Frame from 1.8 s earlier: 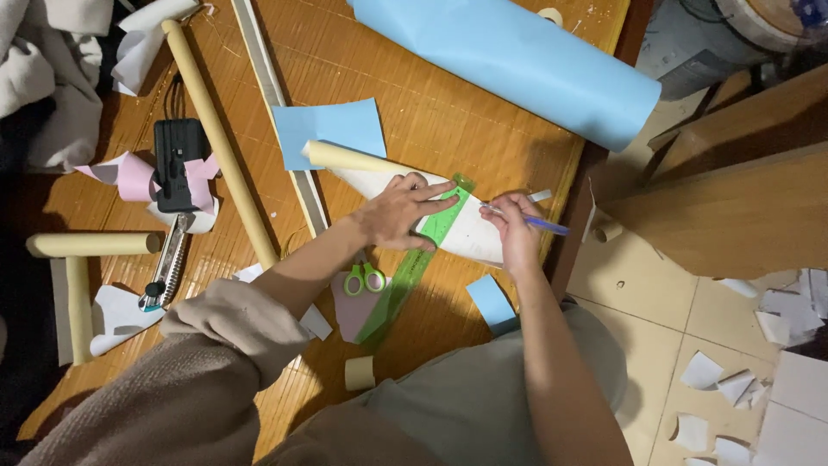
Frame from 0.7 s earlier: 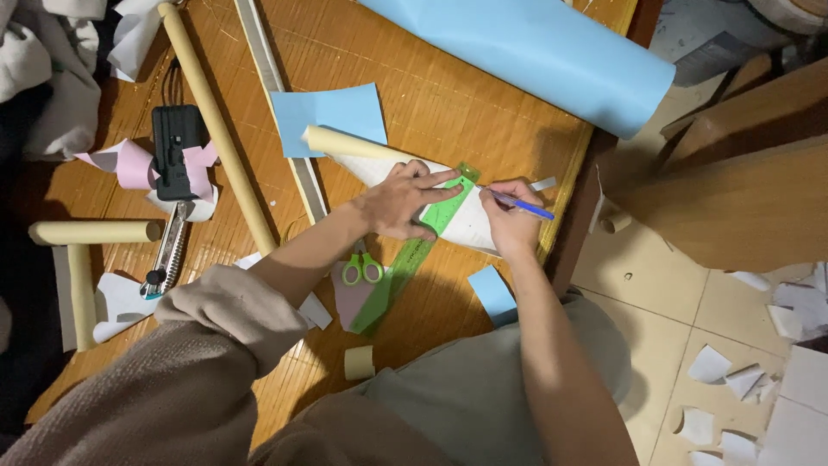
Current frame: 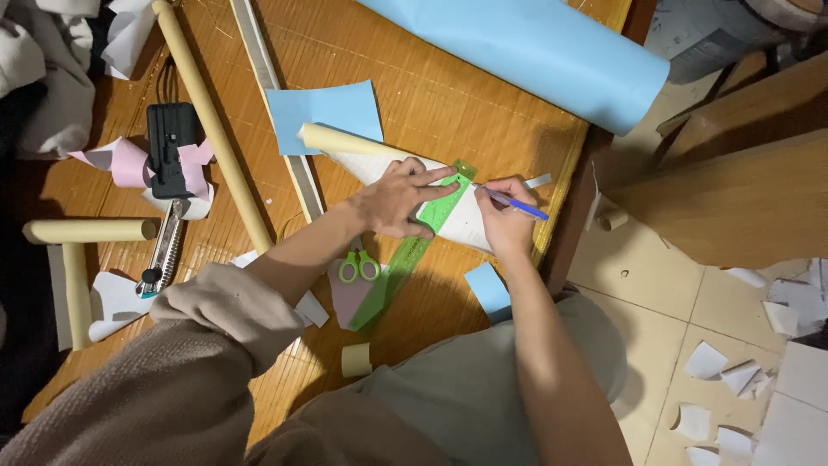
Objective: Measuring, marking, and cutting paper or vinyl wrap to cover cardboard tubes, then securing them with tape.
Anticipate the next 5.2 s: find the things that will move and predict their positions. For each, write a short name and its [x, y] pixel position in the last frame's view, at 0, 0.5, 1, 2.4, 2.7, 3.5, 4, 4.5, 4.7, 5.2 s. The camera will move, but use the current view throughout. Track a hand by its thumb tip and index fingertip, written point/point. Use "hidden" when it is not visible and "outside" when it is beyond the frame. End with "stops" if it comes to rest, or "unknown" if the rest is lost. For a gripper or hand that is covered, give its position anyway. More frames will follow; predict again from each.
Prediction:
blue ballpoint pen: [511, 202] [509, 200] [492, 210] [513, 193] [528, 181] [547, 163] stops
transparent green ruler: [409, 249] [409, 247] [408, 247] [400, 250] [400, 240] [394, 256] [347, 339] stops
green-handled scissors: [356, 252] [356, 252] [356, 252] [356, 252] [356, 252] [356, 252] [346, 255] [357, 266] [364, 290] [384, 312]
curled cream vinyl sheet with grid backing: [393, 173] [394, 172] [392, 171] [394, 171] [403, 175] [430, 186] [470, 158] [610, 186] [702, 186] [747, 229]
left hand: [432, 236]/[456, 187] [432, 236]/[456, 186] [432, 234]/[455, 185] [425, 235]/[450, 187] [421, 251]/[445, 214] [383, 287]/[416, 227] [334, 272]/[325, 258] [326, 265]/[313, 252] [331, 275]/[326, 253] [338, 282]/[326, 279]
right hand: [478, 191]/[486, 188] [477, 190]/[484, 187] [470, 198]/[473, 194] [488, 191]/[483, 225] [509, 185]/[522, 192] [484, 220]/[462, 205] [468, 237]/[485, 172] [538, 298]/[595, 249] [604, 320]/[619, 286] [583, 357]/[715, 314]

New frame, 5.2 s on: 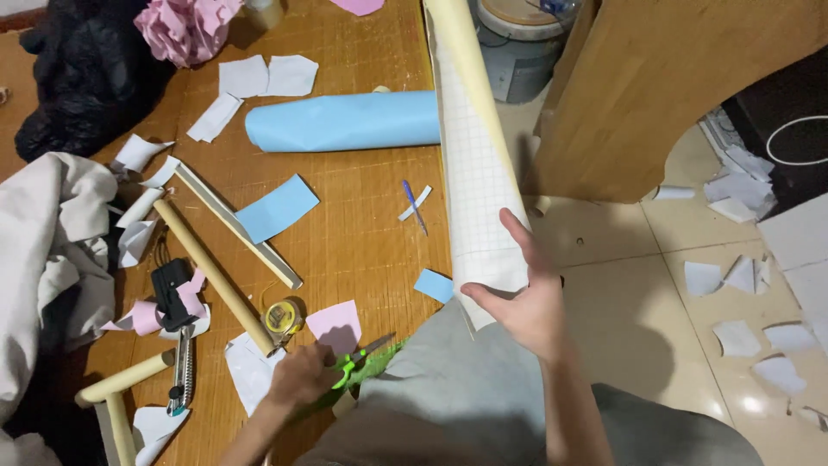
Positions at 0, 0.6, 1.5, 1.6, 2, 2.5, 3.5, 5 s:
green-handled scissors: [358, 356] [379, 299] [387, 293] [391, 290] [396, 289] [395, 287] [391, 290] [385, 293]
curled cream vinyl sheet with grid backing: [477, 168] [468, 172] [451, 180] [444, 180] [443, 186] [445, 188] [442, 191] [449, 220]
left hand: [338, 370]/[328, 373] [352, 323]/[350, 326] [374, 318]/[361, 315] [376, 314]/[364, 310] [375, 311]/[361, 304] [377, 307]/[361, 299] [363, 309]/[360, 301] [357, 308]/[350, 306]
right hand: [467, 293]/[503, 219] [451, 293]/[509, 219] [440, 305]/[494, 221] [438, 309]/[489, 225] [439, 313]/[492, 227] [438, 313]/[490, 226] [436, 321]/[490, 224] [453, 319]/[467, 243]

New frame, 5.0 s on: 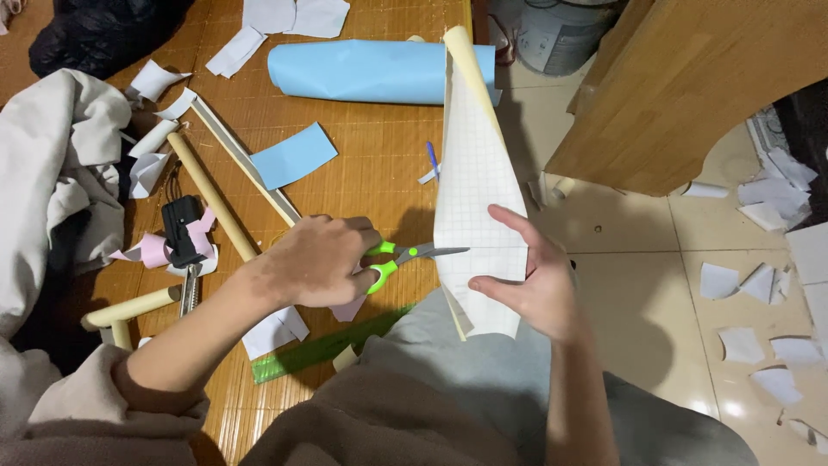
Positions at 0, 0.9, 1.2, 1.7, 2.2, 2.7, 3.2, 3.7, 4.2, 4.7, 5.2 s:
green-handled scissors: [408, 254] [408, 255] [407, 256] [406, 258] [406, 259] [403, 260] [411, 264] [411, 265] [416, 266] stops
curled cream vinyl sheet with grid backing: [477, 188] [474, 198] [472, 199] [472, 200] [470, 200] [467, 202] [457, 204] [457, 205] [460, 205] [469, 190] [464, 189]
left hand: [371, 268]/[363, 265] [374, 265]/[361, 263] [374, 266]/[359, 264] [374, 270]/[358, 266] [371, 266]/[358, 263] [368, 265]/[352, 265] [372, 274]/[358, 274] [374, 272]/[360, 275] [379, 276]/[366, 277] [377, 279]/[367, 278] [385, 280]/[373, 279]
right hand: [467, 291]/[494, 214] [461, 291]/[479, 213] [467, 294]/[481, 218] [463, 297]/[479, 222] [463, 300]/[479, 223] [471, 299]/[478, 221] [458, 307]/[471, 226] [457, 306]/[470, 226] [464, 293]/[471, 226] [488, 277]/[484, 230] [480, 287]/[479, 230]

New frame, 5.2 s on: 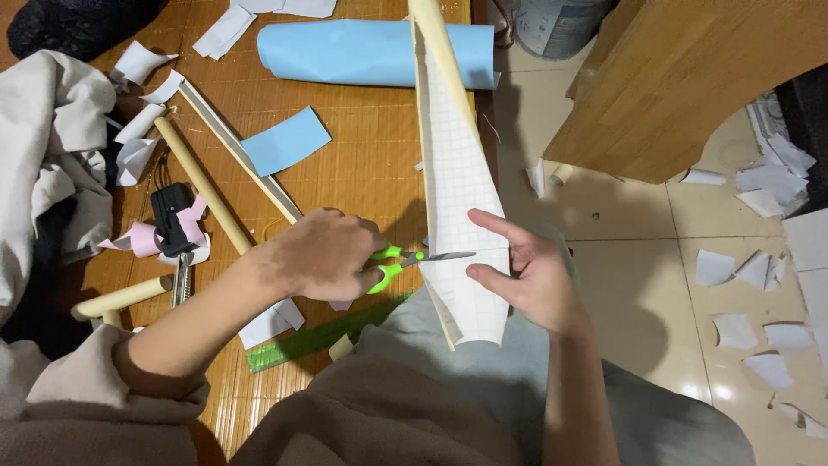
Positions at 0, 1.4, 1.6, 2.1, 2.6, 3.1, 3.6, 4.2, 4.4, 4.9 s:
curled cream vinyl sheet with grid backing: [459, 175] [447, 183] [446, 183] [444, 182] [439, 186] [443, 192] [439, 199] [439, 201] [438, 201] [430, 203]
right hand: [475, 275]/[475, 218] [464, 282]/[464, 224] [464, 282]/[463, 224] [461, 285]/[461, 226] [456, 286]/[454, 227] [456, 288]/[451, 228] [452, 291]/[451, 233] [448, 293]/[447, 234] [448, 293]/[447, 236] [438, 290]/[438, 229]

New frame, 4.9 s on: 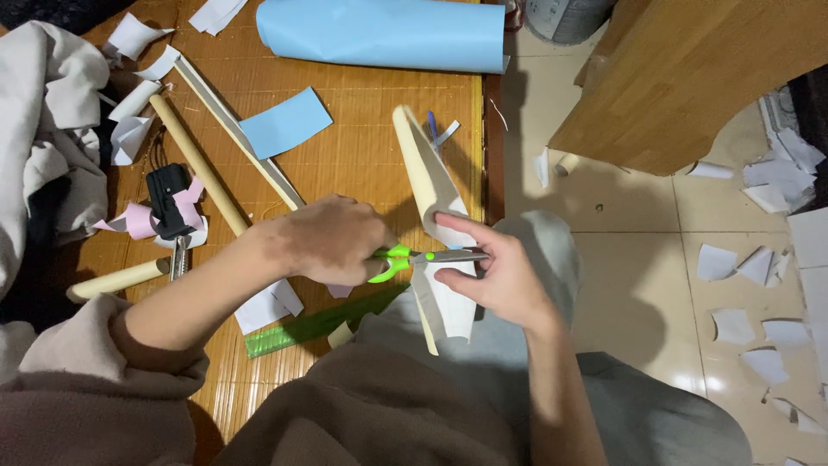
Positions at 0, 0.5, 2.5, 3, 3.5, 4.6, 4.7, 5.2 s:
green-handled scissors: [424, 258] [355, 252] hidden hidden hidden [367, 295] stops
curled cream vinyl sheet with grid backing: [432, 192] [443, 192] [464, 242] [445, 225] [426, 208] stops
small vinyl piece with white backing: hidden [447, 282] hidden hidden [618, 382] [635, 434] stops
left hand: [382, 257]/[365, 265] [328, 268]/[319, 261] [462, 270]/[475, 243] [607, 268]/[608, 266] [594, 348]/[591, 349] [596, 418]/[585, 406] [591, 414]/[596, 412] [585, 420]/[610, 413]
right hand: [440, 280]/[442, 218] [442, 266]/[472, 186] [553, 340]/[591, 293] unknown

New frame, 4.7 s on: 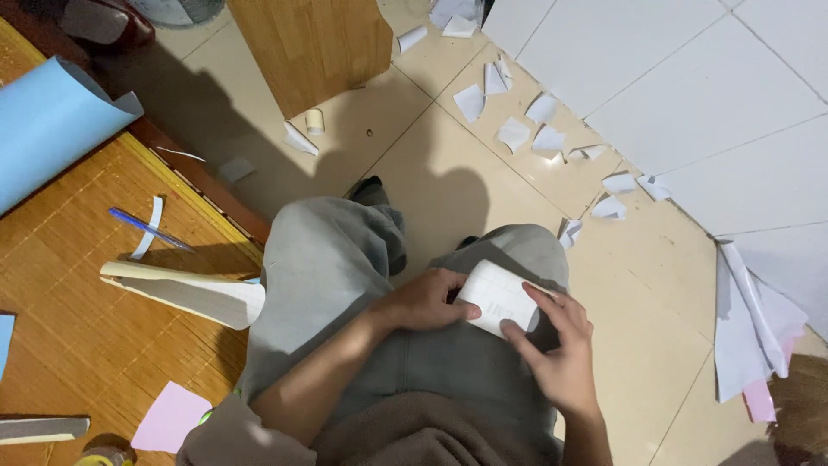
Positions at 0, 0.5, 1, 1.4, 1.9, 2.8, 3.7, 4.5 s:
small vinyl piece with white backing: [499, 300] [502, 304] [388, 328] [266, 386] [281, 384] [299, 369] [257, 352] [189, 363]
left hand: [468, 314]/[473, 303] [466, 326]/[479, 299] [363, 364]/[345, 294] [246, 433]/[191, 385] [245, 434]/[215, 373] [236, 401]/[232, 335] [214, 363]/[214, 340] [155, 360]/[138, 355]
right hand: [503, 336]/[525, 290] [511, 351]/[526, 280] [423, 373]/[415, 283] [321, 417]/[295, 324] [326, 411]/[305, 325] [349, 377]/[334, 329] [291, 351]/[300, 339] [217, 360]/[196, 340]

